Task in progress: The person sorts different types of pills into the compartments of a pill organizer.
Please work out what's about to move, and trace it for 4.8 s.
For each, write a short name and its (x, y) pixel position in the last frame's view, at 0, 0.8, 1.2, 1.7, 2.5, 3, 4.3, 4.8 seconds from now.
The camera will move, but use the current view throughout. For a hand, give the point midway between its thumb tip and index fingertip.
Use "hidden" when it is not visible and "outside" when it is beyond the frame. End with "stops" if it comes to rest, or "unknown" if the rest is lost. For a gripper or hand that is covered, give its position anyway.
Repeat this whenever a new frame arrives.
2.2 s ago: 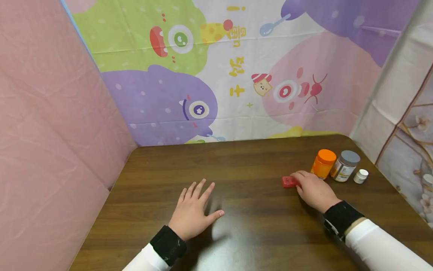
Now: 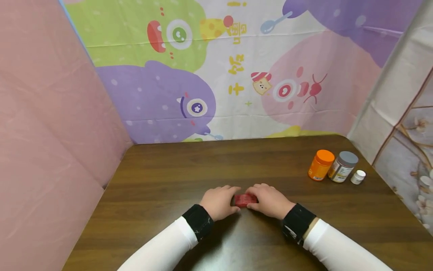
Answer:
orange pill bottle: (319, 167) (319, 167) (319, 167) (319, 167) (319, 167) (319, 167) (314, 171) (287, 203)
orange bottle cap: (325, 157) (325, 157) (325, 157) (325, 157) (325, 157) (325, 157) (319, 160) (294, 190)
left hand: (237, 196) (236, 198) (238, 195) (236, 184) (238, 186) (229, 192) (210, 205) (216, 210)
right hand: (243, 198) (243, 198) (243, 198) (244, 199) (243, 198) (245, 196) (309, 157) (281, 182)

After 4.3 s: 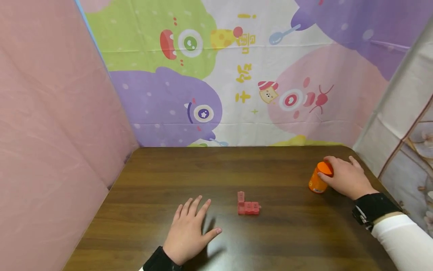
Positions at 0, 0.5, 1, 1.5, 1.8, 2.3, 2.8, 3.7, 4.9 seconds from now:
orange pill bottle: (319, 180) (292, 211) (251, 222) (245, 218) stops
orange bottle cap: (325, 169) (299, 198) (253, 208) (246, 206) (245, 206) stops
left hand: (214, 210) (220, 215) (235, 208) (243, 211) stops
right hand: (314, 166) (286, 190) (242, 203) (235, 202) stops

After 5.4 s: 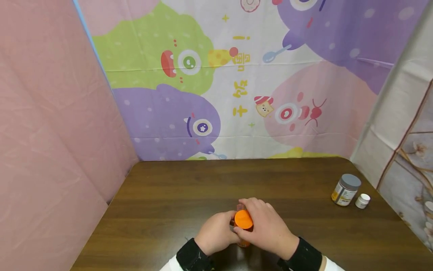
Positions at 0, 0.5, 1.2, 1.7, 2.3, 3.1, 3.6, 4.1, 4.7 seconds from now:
orange pill bottle: (243, 232) (242, 232) (241, 233) (243, 232) (244, 231) (244, 231) (242, 231) (226, 217) (225, 215)
orange bottle cap: (244, 219) (243, 220) (243, 221) (243, 218) (275, 213) (284, 230) stops
left hand: (242, 225) (242, 224) (241, 224) (241, 225) (242, 223) (242, 224) (241, 224) (227, 214) (225, 211)
right hand: (233, 213) (233, 215) (232, 216) (232, 214) (264, 210) (274, 223) (275, 216) (275, 213) (275, 213)

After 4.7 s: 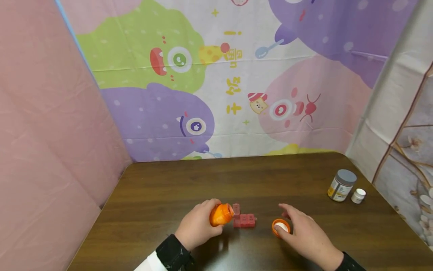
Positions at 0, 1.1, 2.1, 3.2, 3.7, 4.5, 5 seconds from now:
orange pill bottle: (220, 215) (224, 214) (228, 213) (229, 211) (228, 211) (237, 229) (245, 248)
left hand: (220, 212) (224, 210) (226, 209) (227, 206) (226, 207) (237, 224) (243, 239)
right hand: (271, 212) (272, 214) (271, 215) (271, 217) (271, 216) (270, 218) (269, 222)

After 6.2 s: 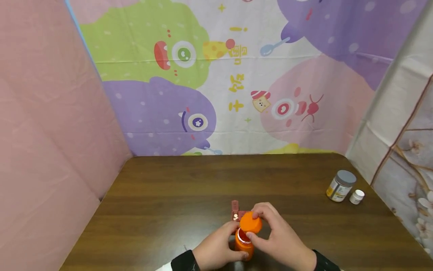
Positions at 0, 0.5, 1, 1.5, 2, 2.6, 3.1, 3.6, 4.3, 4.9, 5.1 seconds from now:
orange bottle cap: (251, 222) (245, 233) stops
right hand: (245, 221) (244, 235) (234, 229) (237, 230) (234, 229) (233, 229) (236, 235) (233, 225) (232, 229) (235, 234) (236, 234)

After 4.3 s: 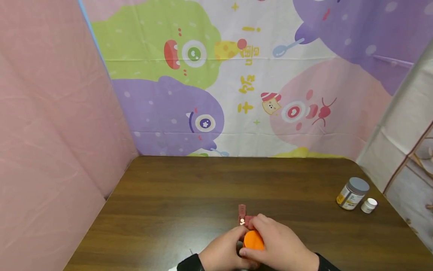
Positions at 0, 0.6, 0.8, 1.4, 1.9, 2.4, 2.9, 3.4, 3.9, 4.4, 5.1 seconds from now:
orange pill bottle: (252, 253) (252, 254) (252, 254) (253, 255) (252, 254) (288, 223) (321, 201) (322, 197) stops
orange bottle cap: (254, 241) (254, 242) (254, 242) (255, 242) (254, 243) (294, 212) (327, 190) (328, 185) stops
left hand: (255, 243) (254, 243) (254, 243) (255, 243) (254, 243) (228, 225) (217, 225) (216, 224) (220, 225) (225, 217) (242, 210)
right hand: (241, 235) (244, 240) (244, 240) (244, 239) (244, 239) (283, 208) (314, 186) (315, 182) (317, 181) (313, 191) (250, 215)

